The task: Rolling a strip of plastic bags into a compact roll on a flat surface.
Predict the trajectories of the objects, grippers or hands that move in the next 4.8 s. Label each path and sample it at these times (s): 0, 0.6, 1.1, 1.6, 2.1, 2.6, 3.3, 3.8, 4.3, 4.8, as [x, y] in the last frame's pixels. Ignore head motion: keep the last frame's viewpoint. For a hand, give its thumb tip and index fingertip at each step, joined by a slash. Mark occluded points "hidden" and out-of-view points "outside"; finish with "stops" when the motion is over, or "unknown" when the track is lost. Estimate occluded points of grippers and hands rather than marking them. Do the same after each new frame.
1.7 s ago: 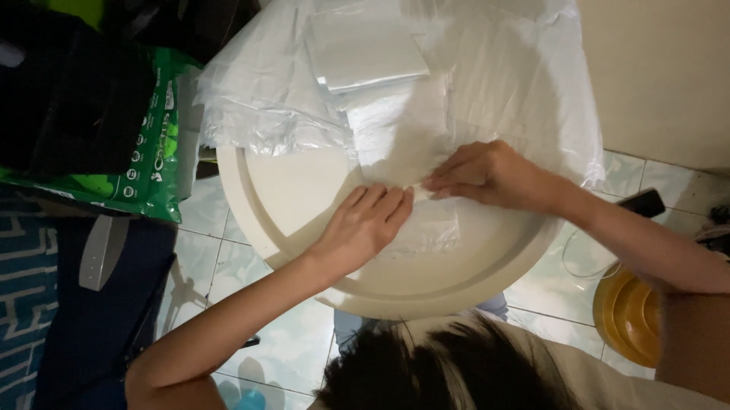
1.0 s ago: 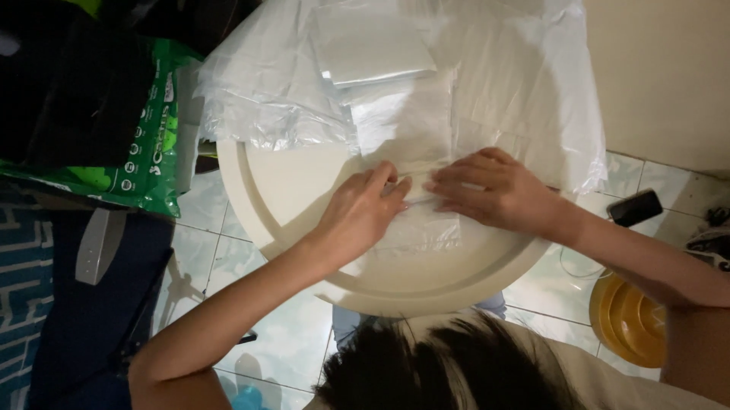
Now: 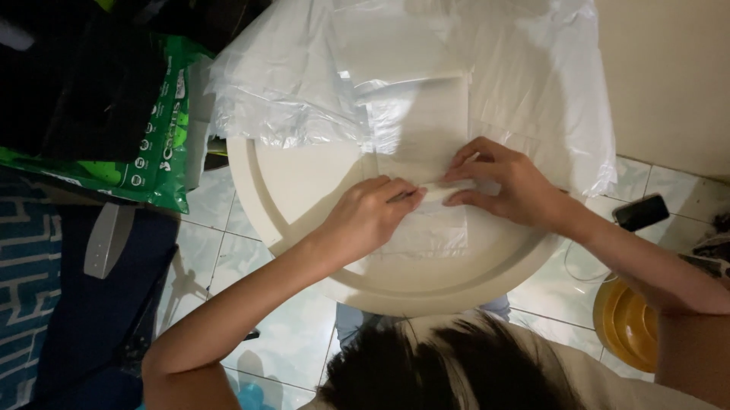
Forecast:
roll of translucent white plastic bags: [431, 191] [424, 196] [426, 184] [431, 181] [430, 179] [426, 177] stops
left hand: [413, 202]/[420, 198] [412, 207]/[419, 183] [410, 190]/[396, 179] [418, 204]/[421, 188] [410, 200]/[418, 176] [406, 191]/[398, 176] [403, 171]/[400, 156] [406, 188]/[399, 169] [401, 178]/[395, 173] [395, 171]/[403, 169]
right hand: [449, 203]/[444, 179] [445, 203]/[442, 189] [449, 189]/[450, 165] [448, 182]/[450, 165] [453, 193]/[449, 177] [456, 179]/[450, 167] [447, 187]/[445, 171] [453, 174]/[455, 157] [451, 169]/[451, 158] [449, 186]/[446, 170]

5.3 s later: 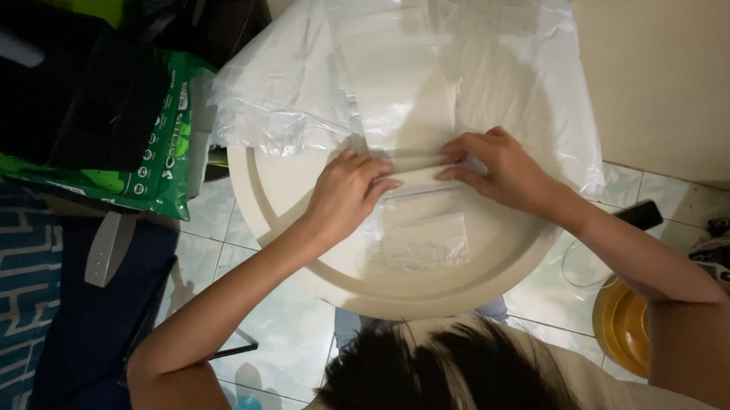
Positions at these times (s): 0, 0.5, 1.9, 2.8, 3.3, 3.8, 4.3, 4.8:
left hand: [398, 182]/[391, 171] [396, 182]/[388, 166] [399, 180]/[393, 168] [399, 197]/[402, 177] [401, 186]/[397, 164] [397, 175]/[396, 173] [401, 200]/[403, 177] [394, 178]/[390, 178]
right hand: [444, 178]/[442, 156] [441, 175]/[438, 168] [447, 171]/[448, 157] [450, 190]/[441, 176] [452, 179]/[447, 162] [452, 172]/[448, 169] [447, 184]/[443, 170] [446, 171]/[443, 154]

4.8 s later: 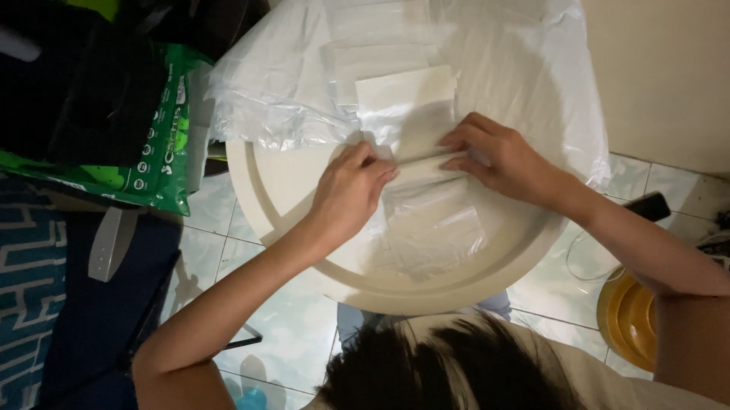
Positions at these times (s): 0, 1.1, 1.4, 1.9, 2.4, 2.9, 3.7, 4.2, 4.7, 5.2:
roll of translucent white plastic bags: [420, 170] [424, 155] [409, 129] [408, 134] [404, 139] [412, 145] [406, 144] [412, 142] [408, 133] [428, 128]
left hand: [393, 172]/[389, 173] [415, 174]/[411, 151] [430, 117]/[441, 99] [430, 118]/[437, 101] [424, 142]/[435, 118] [433, 152]/[440, 119] [437, 127]/[443, 104] [444, 148]/[443, 121] [441, 155]/[450, 123] [440, 150]/[440, 116]
right hand: [446, 165]/[443, 148] [439, 164]/[427, 133] [400, 210]/[421, 73] [397, 213]/[409, 72] [438, 149]/[415, 86] [441, 152]/[423, 97] [391, 217]/[400, 97] [483, 168]/[449, 80] [473, 145]/[459, 128] [447, 158]/[415, 106]

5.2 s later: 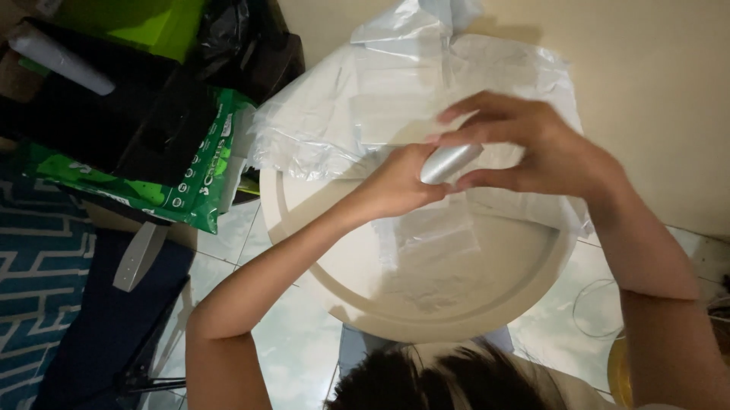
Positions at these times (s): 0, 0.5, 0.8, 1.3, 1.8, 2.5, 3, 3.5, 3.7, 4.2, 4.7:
roll of translucent white plastic bags: [445, 165] [448, 157] [447, 158] [434, 154] [452, 139] [419, 205] [422, 210] [432, 204] [434, 204] stops
left hand: [454, 185]/[454, 158] [438, 177]/[425, 156] [427, 181]/[426, 162] [415, 165]/[418, 143] [386, 130]/[387, 186] [423, 158]/[426, 148] [421, 170]/[428, 142] [422, 194]/[424, 170] [420, 212]/[422, 205] [412, 201]/[421, 202] [418, 215]/[422, 201]
right hand: [461, 189]/[437, 144] [463, 167]/[454, 138] [462, 165]/[449, 136] [455, 158]/[435, 127] [468, 147]/[463, 117] [431, 217]/[416, 194] [432, 217]/[427, 201] [432, 211]/[431, 198] [433, 213]/[433, 197] [450, 218]/[449, 192] [457, 209]/[452, 193]

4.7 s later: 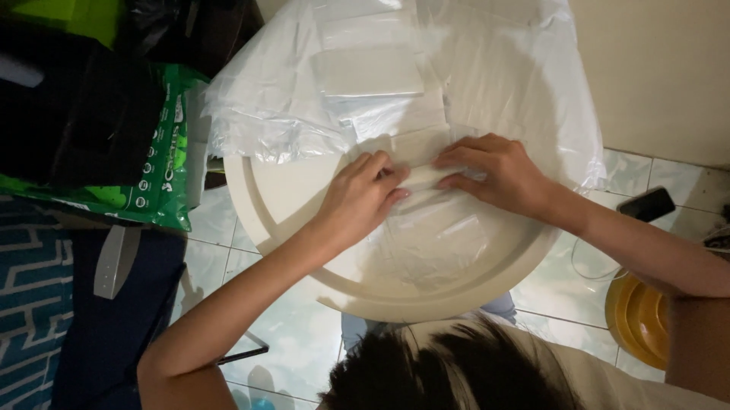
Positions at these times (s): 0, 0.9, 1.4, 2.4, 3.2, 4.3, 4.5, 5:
roll of translucent white plastic bags: [422, 177] [423, 166] [425, 160] [395, 100] [399, 90] [396, 95] [391, 98] [378, 83]
left hand: [401, 192]/[403, 176] [410, 188]/[416, 167] [407, 167]/[412, 154] [400, 87]/[415, 73] [423, 54]/[438, 46] [413, 71]/[424, 55] [409, 71]/[422, 48] [399, 55]/[401, 29]
right hand: [442, 181]/[435, 164] [440, 161]/[440, 151] [441, 173]/[436, 148] [423, 71]/[415, 103] outside/[424, 49] [384, 171]/[354, 50] [383, 167]/[369, 46] [436, 20]/outside

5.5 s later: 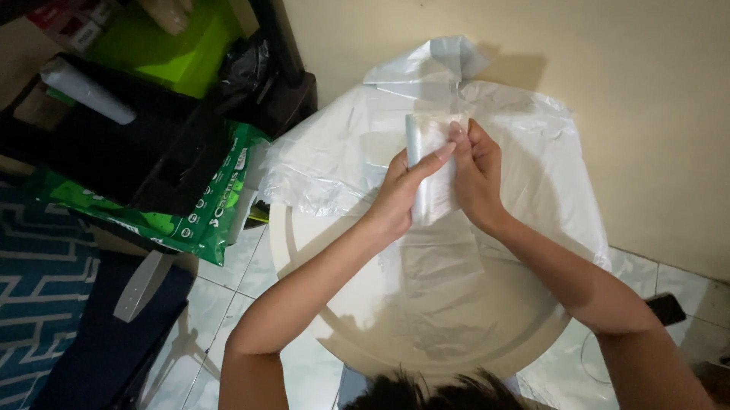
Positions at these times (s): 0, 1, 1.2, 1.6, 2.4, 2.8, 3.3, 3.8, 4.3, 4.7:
roll of translucent white plastic bags: [429, 167] [466, 169] [467, 174] [453, 201] [459, 211] [478, 237] [473, 223] [512, 196] [509, 216] [496, 228]
flat folded strip of plastic bags: [386, 150] [386, 150] [386, 150] [386, 150] [386, 150] [386, 150] [386, 150] [424, 162] [414, 133] [432, 170]
left hand: [454, 146]/[457, 136] [448, 187]/[434, 168] [439, 195]/[434, 172] [430, 220]/[435, 207] [420, 221]/[437, 195] [411, 206]/[429, 222] [421, 187]/[433, 193] [413, 154]/[406, 154] [385, 83]/[386, 83] [433, 165]/[435, 161]
right hand: [460, 126]/[446, 142] [488, 175]/[481, 141] [491, 187]/[485, 151] [473, 214]/[475, 188] [486, 226]/[484, 206] [497, 201]/[468, 209] [477, 217]/[460, 220] [520, 195]/[503, 201] [513, 214]/[501, 220] [499, 233]/[487, 231]

